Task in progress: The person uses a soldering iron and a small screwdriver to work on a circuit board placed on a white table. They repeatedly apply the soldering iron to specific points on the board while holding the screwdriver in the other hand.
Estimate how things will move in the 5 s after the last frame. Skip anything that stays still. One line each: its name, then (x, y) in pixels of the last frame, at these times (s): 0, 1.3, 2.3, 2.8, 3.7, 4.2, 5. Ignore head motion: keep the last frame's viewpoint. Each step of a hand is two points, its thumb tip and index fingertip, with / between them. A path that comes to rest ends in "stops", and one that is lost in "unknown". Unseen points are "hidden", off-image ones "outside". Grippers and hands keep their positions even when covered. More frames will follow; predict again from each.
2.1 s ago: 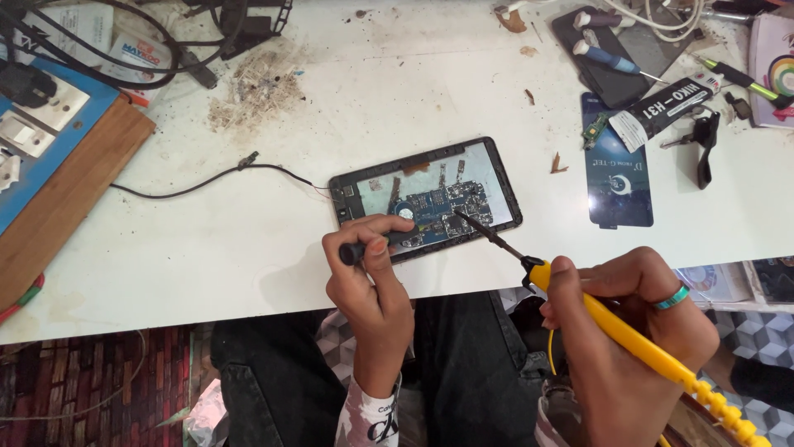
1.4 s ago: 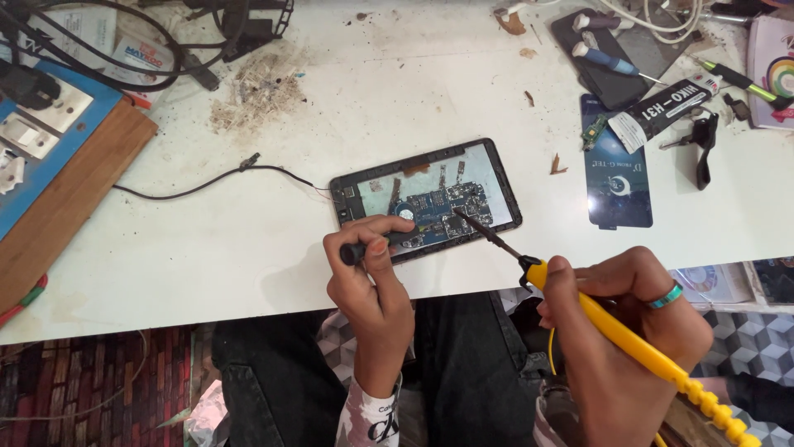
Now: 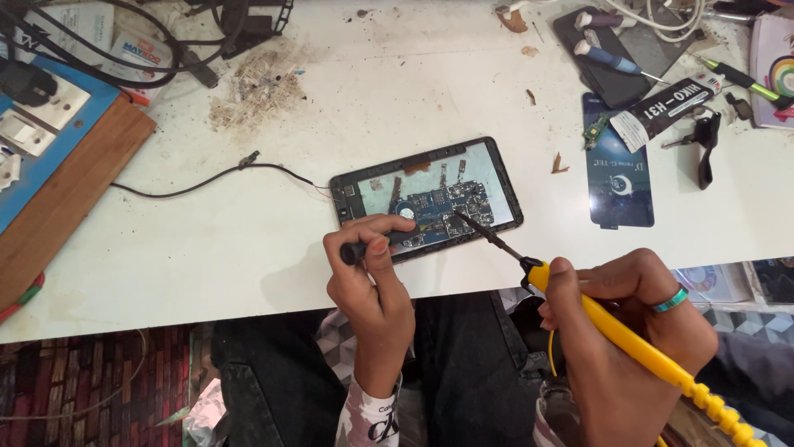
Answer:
yellow soldering iron: (600, 318) (601, 316) (603, 317) (600, 317) (603, 316) (600, 317) (607, 282)
small black screwdriver: (376, 246) (376, 245) (375, 247) (375, 246) (376, 245) (377, 245) (387, 225)
left hand: (378, 235)/(382, 238) (379, 235)/(382, 239) (378, 236)/(381, 239) (376, 236)/(382, 238) (377, 235)/(382, 237) (378, 234)/(383, 236) (386, 213)/(385, 220)
right hand: (556, 264)/(579, 296) (556, 259)/(577, 292) (558, 260)/(579, 293) (555, 262)/(578, 295) (556, 261)/(578, 293) (555, 265)/(574, 295) (555, 271)/(578, 247)

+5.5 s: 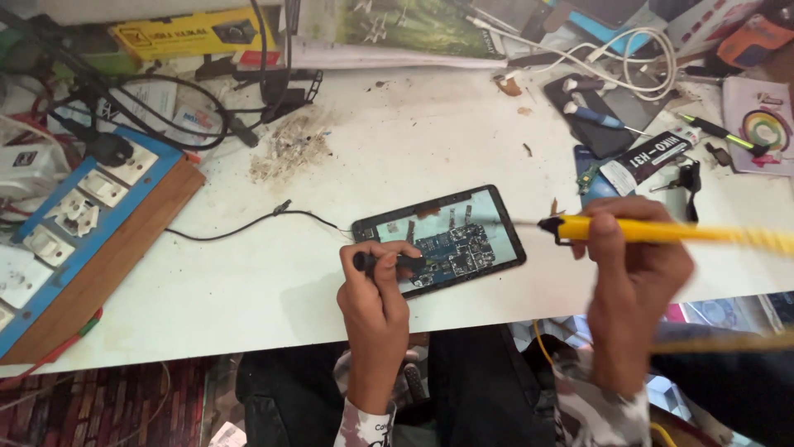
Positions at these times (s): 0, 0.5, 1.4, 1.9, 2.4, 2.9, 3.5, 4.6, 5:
right hand: (600, 205)/(594, 211) (628, 224)/(606, 223) (619, 221)/(595, 221) stops

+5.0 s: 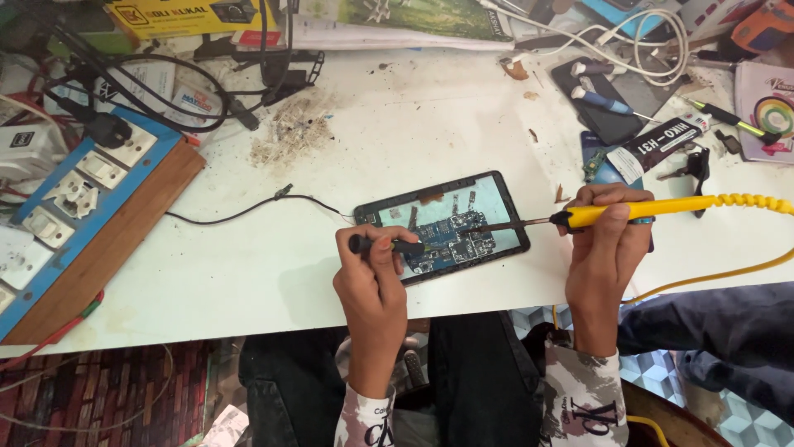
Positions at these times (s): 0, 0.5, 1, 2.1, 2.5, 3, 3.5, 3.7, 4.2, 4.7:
left hand: (383, 233)/(385, 243) (383, 234)/(384, 242) (381, 234)/(383, 243) (382, 233)/(384, 243) (379, 230)/(383, 242) (386, 238)/(387, 245) (395, 245)/(392, 253) stops

